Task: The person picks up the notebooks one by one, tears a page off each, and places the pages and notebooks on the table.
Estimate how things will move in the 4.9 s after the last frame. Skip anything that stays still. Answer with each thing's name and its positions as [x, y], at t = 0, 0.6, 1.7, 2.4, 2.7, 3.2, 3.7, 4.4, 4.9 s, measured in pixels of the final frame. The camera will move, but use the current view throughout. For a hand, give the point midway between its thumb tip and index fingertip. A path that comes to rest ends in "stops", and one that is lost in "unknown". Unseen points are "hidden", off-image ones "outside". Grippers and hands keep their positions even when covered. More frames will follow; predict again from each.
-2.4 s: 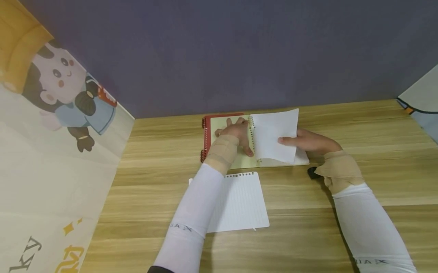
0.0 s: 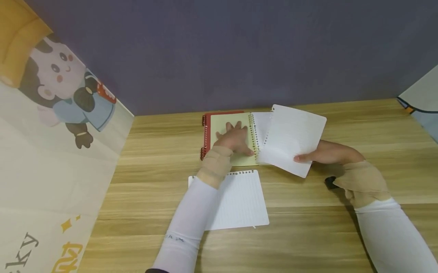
white lined notebook page: [291, 140] [294, 141] [297, 141] [296, 141] [297, 143] [291, 133] [276, 120] [264, 179] [266, 185]
right hand: [298, 156] [299, 155] [304, 153] [306, 153] [307, 152] [300, 137] [289, 130] [275, 190] [271, 192]

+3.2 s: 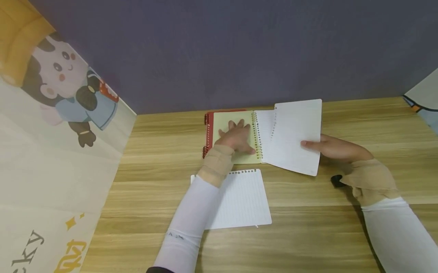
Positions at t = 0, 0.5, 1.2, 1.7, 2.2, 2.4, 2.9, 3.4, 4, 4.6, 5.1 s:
white lined notebook page: [295, 137] [279, 124] [265, 184] [267, 190] [265, 196] stops
yellow-green spiral notebook: [259, 136] [259, 136] [259, 136] [259, 136] [259, 136] [259, 136] [259, 137] [259, 137] [259, 137] [267, 137] [273, 135]
right hand: [304, 142] [292, 136] [275, 197] [270, 199] [283, 155] [287, 154] stops

